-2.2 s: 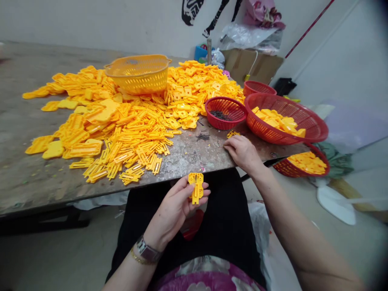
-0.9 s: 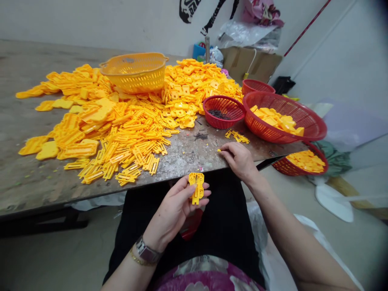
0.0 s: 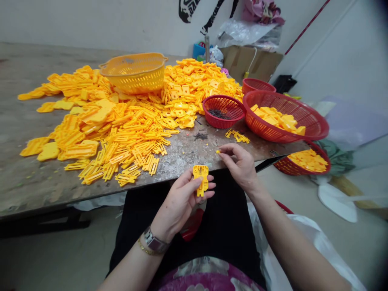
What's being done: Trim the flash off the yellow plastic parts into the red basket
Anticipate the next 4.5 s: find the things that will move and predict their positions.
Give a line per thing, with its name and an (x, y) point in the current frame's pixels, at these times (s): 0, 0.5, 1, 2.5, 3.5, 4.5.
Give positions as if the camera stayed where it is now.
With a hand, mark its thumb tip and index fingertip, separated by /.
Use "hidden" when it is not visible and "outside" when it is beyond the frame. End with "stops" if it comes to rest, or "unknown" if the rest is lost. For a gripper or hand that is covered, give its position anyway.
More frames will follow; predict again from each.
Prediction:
yellow slotted plastic housing: (201, 178) (204, 167) (200, 171) (202, 183) (202, 187) (202, 187)
small yellow plastic insert: (218, 152) (212, 165) (212, 172) (211, 178) (207, 178) (207, 178)
left hand: (204, 178)/(206, 172) (211, 166)/(212, 161) (210, 170)/(208, 165) (208, 189)/(209, 173) (212, 187)/(212, 175) (209, 187)/(209, 172)
right hand: (223, 155)/(220, 151) (217, 168)/(212, 166) (215, 176)/(211, 167) (217, 178)/(216, 183) (211, 179)/(210, 183) (213, 179)/(209, 183)

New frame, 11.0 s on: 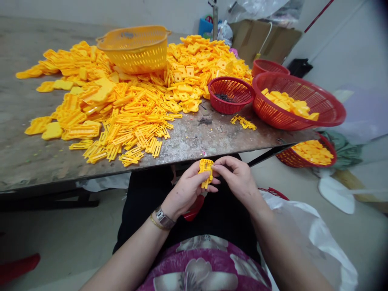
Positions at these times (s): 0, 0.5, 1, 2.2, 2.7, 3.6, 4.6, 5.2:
yellow slotted plastic housing: (206, 171) (209, 171) (209, 173) (205, 155) (205, 135) (204, 134) (206, 137) (206, 139)
small yellow plastic insert: (212, 166) (214, 164) (213, 165) (217, 152) (210, 128) (206, 128) (209, 130) (208, 132)
left hand: (212, 173)/(215, 166) (215, 176)/(217, 164) (218, 179)/(218, 165) (210, 158)/(213, 150) (211, 138)/(214, 122) (211, 134)/(214, 122) (210, 136)/(210, 121) (212, 137)/(213, 124)
right hand: (216, 166)/(214, 169) (216, 164)/(216, 168) (217, 165)/(216, 170) (222, 145)/(220, 149) (212, 126)/(212, 131) (210, 125)/(207, 130) (210, 127)/(207, 129) (209, 130)/(204, 130)

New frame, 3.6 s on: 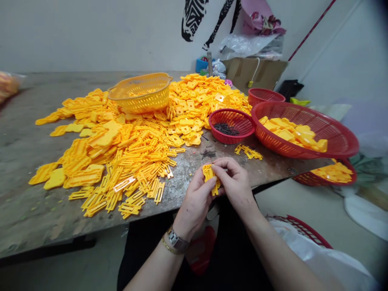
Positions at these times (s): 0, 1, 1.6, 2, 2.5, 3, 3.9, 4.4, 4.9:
yellow slotted plastic housing: (210, 177) (212, 180) (213, 182) (209, 180) (189, 169) stops
left hand: (218, 177)/(220, 163) (217, 179)/(215, 160) (219, 181)/(218, 163) (215, 177)/(216, 168) (195, 166)/(195, 164) (192, 165)/(192, 161) stops
right hand: (215, 166)/(213, 169) (216, 169)/(213, 169) (215, 173)/(210, 171) (210, 170)/(208, 169) (219, 157)/(215, 157) (211, 151)/(208, 152) (204, 148)/(202, 141) (200, 142)/(198, 143) (199, 141)/(198, 142)

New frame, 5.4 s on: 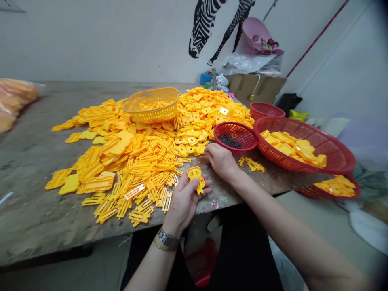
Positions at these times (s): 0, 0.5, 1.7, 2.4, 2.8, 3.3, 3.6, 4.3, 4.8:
yellow slotted plastic housing: (196, 178) (195, 178) (200, 179) (204, 182) (207, 185) (209, 188) (212, 191) (213, 193) (215, 195)
yellow plastic cover plate with hole: (202, 150) (207, 171) (214, 177) (226, 168) (221, 180) (217, 187) (216, 187) (216, 188) (217, 190)
left hand: (200, 178)/(200, 171) (199, 177)/(199, 171) (204, 181)/(204, 171) (207, 181)/(208, 176) (206, 179)/(212, 175) (207, 180)/(214, 177) (207, 181)/(216, 178) (211, 182)/(218, 179) (217, 187)/(222, 181)
right hand: (208, 152)/(206, 154) (209, 163)/(204, 164) (217, 171)/(208, 172) (232, 164)/(229, 162) (225, 173)/(224, 174) (221, 176)/(217, 177) (220, 176)/(215, 178) stops

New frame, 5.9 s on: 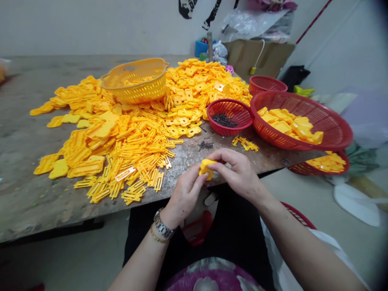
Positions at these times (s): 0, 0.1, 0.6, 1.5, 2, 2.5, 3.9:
yellow slotted plastic housing: (206, 171) (207, 171) (209, 168) (231, 192) (238, 203) (242, 216) (231, 200)
yellow plastic cover plate with hole: (207, 167) (208, 167) (210, 164) (233, 187) (239, 199) (243, 212) (231, 198)
left hand: (208, 175)/(213, 172) (208, 175)/(214, 171) (207, 173)/(210, 171) (231, 207)/(232, 203) (240, 215)/(242, 212) (245, 224)/(249, 215) (234, 203)/(236, 196)
right hand: (210, 164)/(207, 165) (211, 162)/(208, 164) (216, 164)/(213, 160) (234, 204)/(229, 196) (252, 217)/(243, 186) (246, 232)/(246, 192) (231, 220)/(235, 184)

